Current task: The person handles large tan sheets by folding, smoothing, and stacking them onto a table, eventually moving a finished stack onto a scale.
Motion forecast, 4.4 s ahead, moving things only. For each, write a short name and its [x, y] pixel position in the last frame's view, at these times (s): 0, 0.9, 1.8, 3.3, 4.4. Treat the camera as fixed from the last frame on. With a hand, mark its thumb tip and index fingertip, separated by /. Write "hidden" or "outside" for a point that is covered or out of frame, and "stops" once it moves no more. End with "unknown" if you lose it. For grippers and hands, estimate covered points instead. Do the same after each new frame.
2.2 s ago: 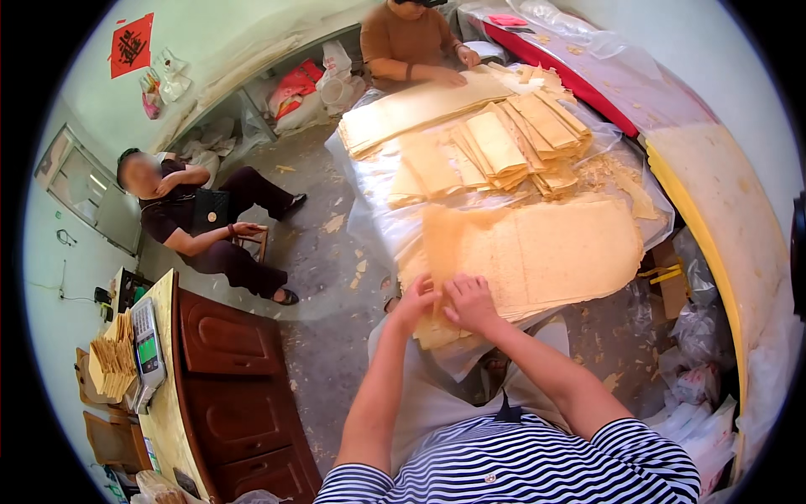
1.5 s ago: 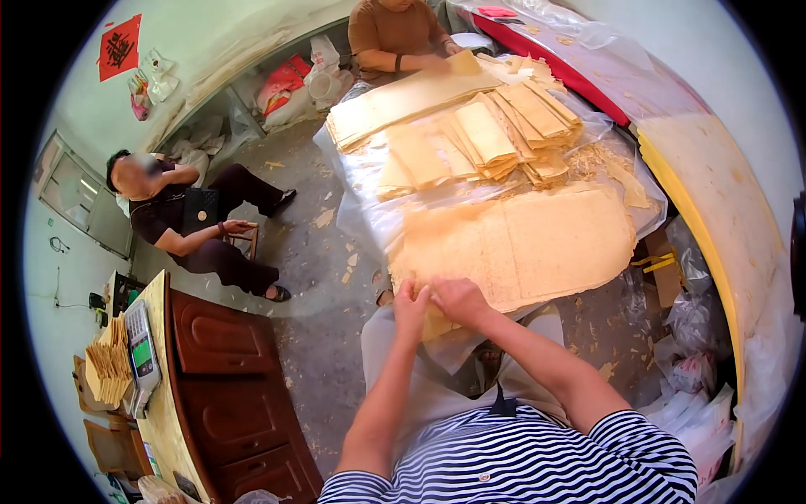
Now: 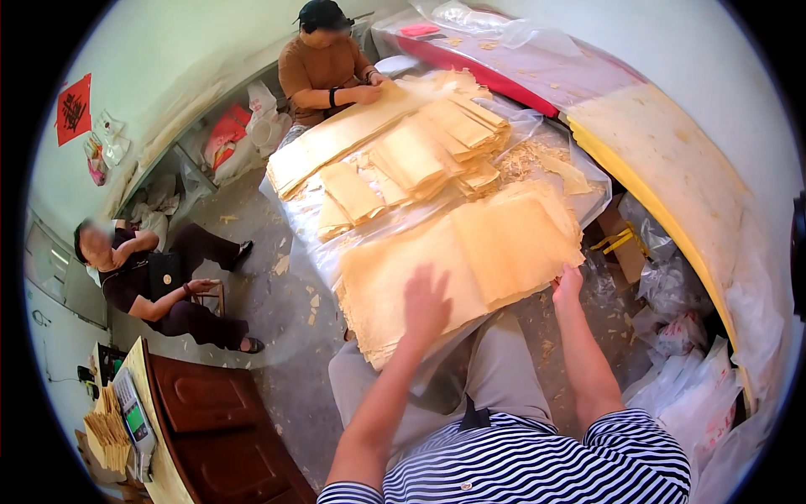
large thin tan sheet: [491, 249] [518, 232] [505, 233] [441, 275] [444, 289]
left hand: [446, 300]/[444, 273] [486, 290]/[477, 258] [454, 266]/[443, 255] [441, 328]/[439, 321] [408, 303]/[407, 301]
right hand: [564, 260]/[564, 255] [530, 267]/[531, 265] [482, 286]/[474, 278] [469, 313]/[468, 300] [476, 265]/[483, 263]

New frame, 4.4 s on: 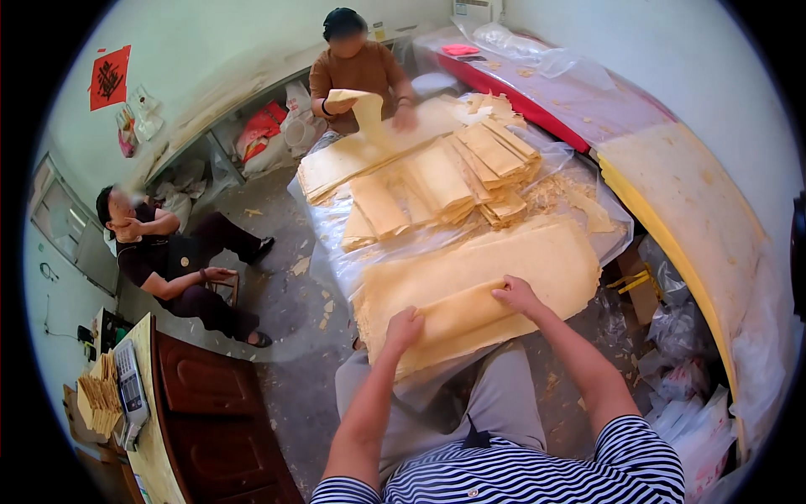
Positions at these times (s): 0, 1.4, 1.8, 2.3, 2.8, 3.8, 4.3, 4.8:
large thin tan sheet: [461, 312] [406, 179] [394, 196] stops
large thin tan sheet: [485, 267] [485, 267] [470, 296] [462, 300] [462, 296] [466, 295] [477, 284] [500, 279]
left hand: [423, 321]/[423, 319] [381, 332]/[373, 321] [390, 324]/[386, 315] [404, 353]/[394, 334] [418, 342]/[406, 330] [412, 342]/[407, 330] [421, 335]/[421, 319] [449, 339]/[441, 311]
right hand: [495, 293]/[501, 291] [414, 250]/[406, 233] [419, 360]/[422, 327] [409, 358]/[409, 337] [420, 345]/[420, 334] [440, 305]/[442, 315] [517, 284]/[513, 287] [538, 265]/[533, 261]

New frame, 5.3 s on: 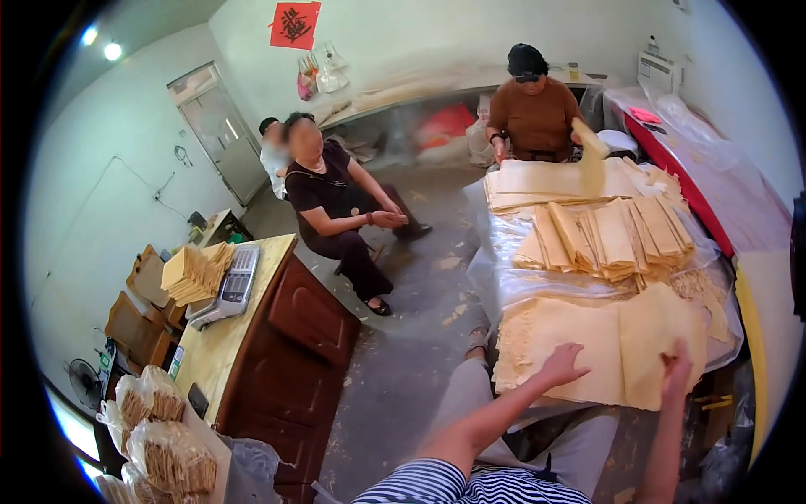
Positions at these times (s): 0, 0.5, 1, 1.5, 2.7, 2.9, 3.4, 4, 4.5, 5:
large thin tan sheet: [642, 346] [622, 353] [630, 314] [588, 335] [573, 350] [578, 348] [576, 324] [557, 351] [569, 345] [553, 347]
left hand: [580, 373]/[582, 347] [591, 356]/[566, 331] [566, 280]/[581, 276] [468, 297]/[484, 292] [574, 406]/[586, 371] [574, 394]/[584, 361] [533, 328]/[517, 299] [506, 378]/[510, 369] [553, 389]/[561, 362] [533, 370]/[530, 369]
right hand: [681, 344]/[674, 337] [583, 409]/[596, 388] [632, 367]/[645, 355] [664, 351]/[654, 352] [600, 400]/[598, 395] [591, 394]/[590, 390] [617, 321]/[608, 306] [597, 372]/[598, 371] [598, 360]/[598, 349] [591, 378]/[587, 362]

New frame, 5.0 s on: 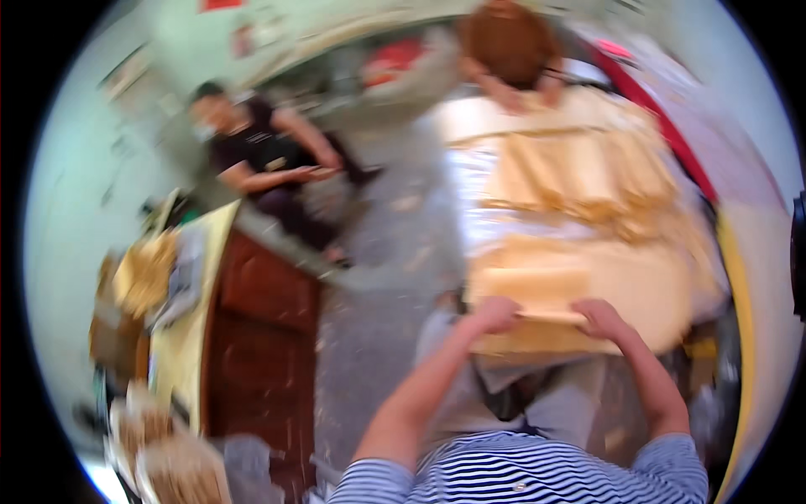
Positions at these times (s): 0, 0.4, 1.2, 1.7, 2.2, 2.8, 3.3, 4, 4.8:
large thin tan sheet: [535, 296] [550, 302] [537, 301] [547, 155] [537, 168] stops
large thin tan sheet: [611, 283] [611, 283] [611, 283] [611, 283] [611, 283] [589, 296] stops
left hand: [514, 321]/[511, 319] [516, 291]/[514, 283] [512, 287]/[507, 269] [495, 308]/[488, 287] [500, 297]/[494, 282] [492, 295]/[486, 284] [493, 305]/[490, 299] [508, 317]/[507, 306] [509, 318]/[505, 309]
right hand: [577, 329]/[572, 311] [588, 307]/[592, 312] [577, 317]/[573, 299] [556, 192]/[555, 177] [545, 323]/[558, 296] [539, 358]/[552, 334] [527, 346]/[535, 333] [517, 330]/[524, 327] [517, 328]/[519, 326]

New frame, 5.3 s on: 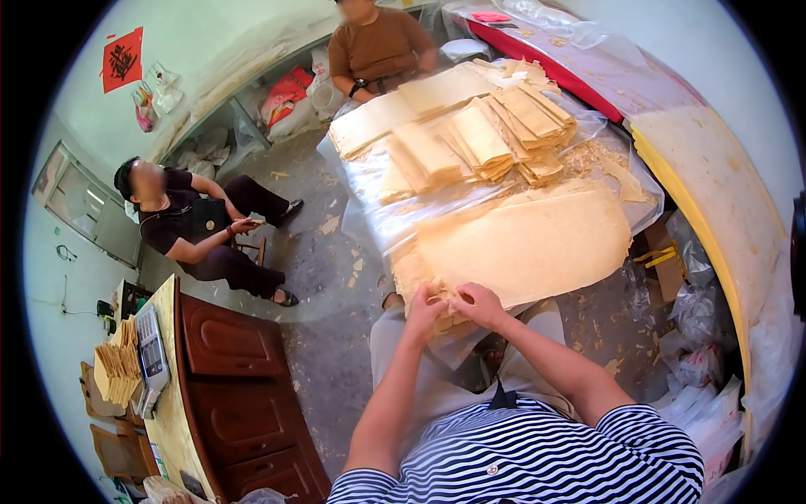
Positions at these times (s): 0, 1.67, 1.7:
large thin tan sheet: [511, 249] [555, 246] [555, 249]
left hand: [446, 302]/[443, 287] [502, 288]/[510, 255] [500, 288]/[508, 255]
right hand: [454, 302]/[458, 294] [634, 260]/[639, 258] [633, 265]/[643, 264]

